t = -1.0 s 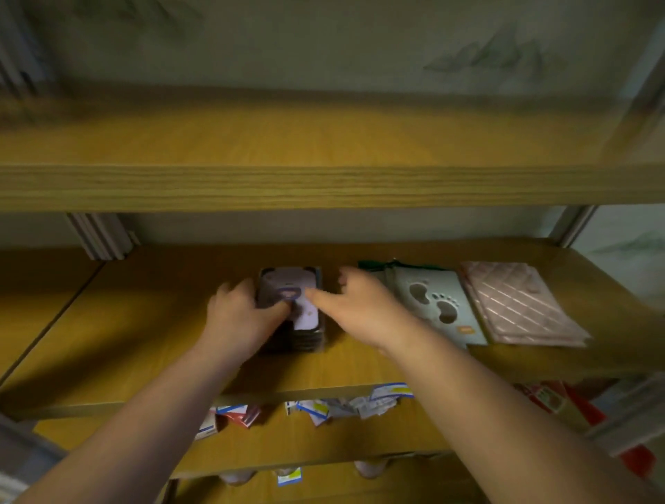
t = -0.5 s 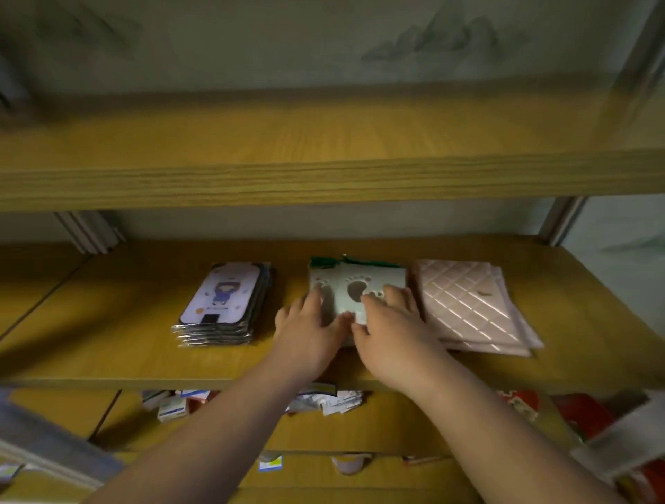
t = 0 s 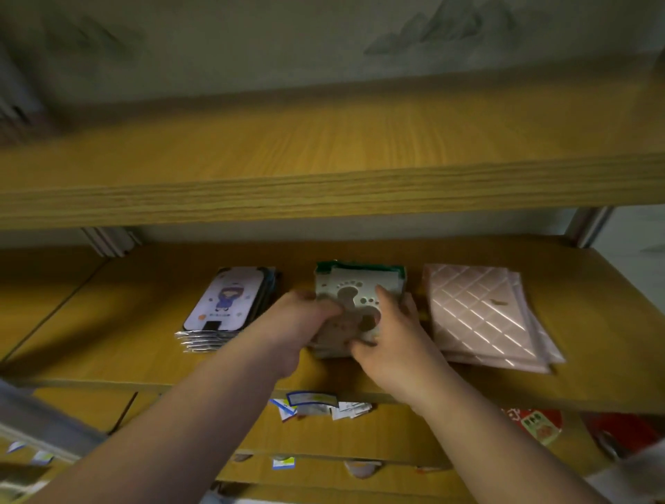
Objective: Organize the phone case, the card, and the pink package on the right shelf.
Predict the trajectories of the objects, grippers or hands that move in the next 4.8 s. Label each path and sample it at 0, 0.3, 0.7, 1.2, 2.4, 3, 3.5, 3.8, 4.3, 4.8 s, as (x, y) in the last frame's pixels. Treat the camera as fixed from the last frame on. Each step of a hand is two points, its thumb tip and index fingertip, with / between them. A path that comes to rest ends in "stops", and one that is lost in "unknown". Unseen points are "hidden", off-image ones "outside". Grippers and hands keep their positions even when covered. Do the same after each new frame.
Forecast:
stack of green footprint packets: (359, 307) (350, 300) (335, 286) (325, 288) (329, 310) (356, 313) stops
stack of pink quilted packages: (486, 316) (486, 316) (486, 316) (486, 316) (472, 313) (483, 309) (508, 281) (501, 291) (496, 295) (492, 304)
left hand: (342, 306)/(331, 302) (349, 301)/(340, 296) (329, 304)/(316, 274) (319, 290)/(306, 245) (410, 307)/(390, 269) (491, 296)/(490, 305) (518, 304)/(491, 258) (515, 325)/(471, 262) (517, 301)/(469, 303) (505, 295)/(467, 302)
right hand: (347, 341)/(376, 279) (342, 336)/(374, 279) (344, 297)/(363, 260) (341, 296)/(377, 251) (482, 295)/(507, 278) (509, 322)/(515, 323) (555, 280)/(548, 259) (547, 309)/(553, 270) (526, 295)/(526, 303) (514, 298)/(535, 315)

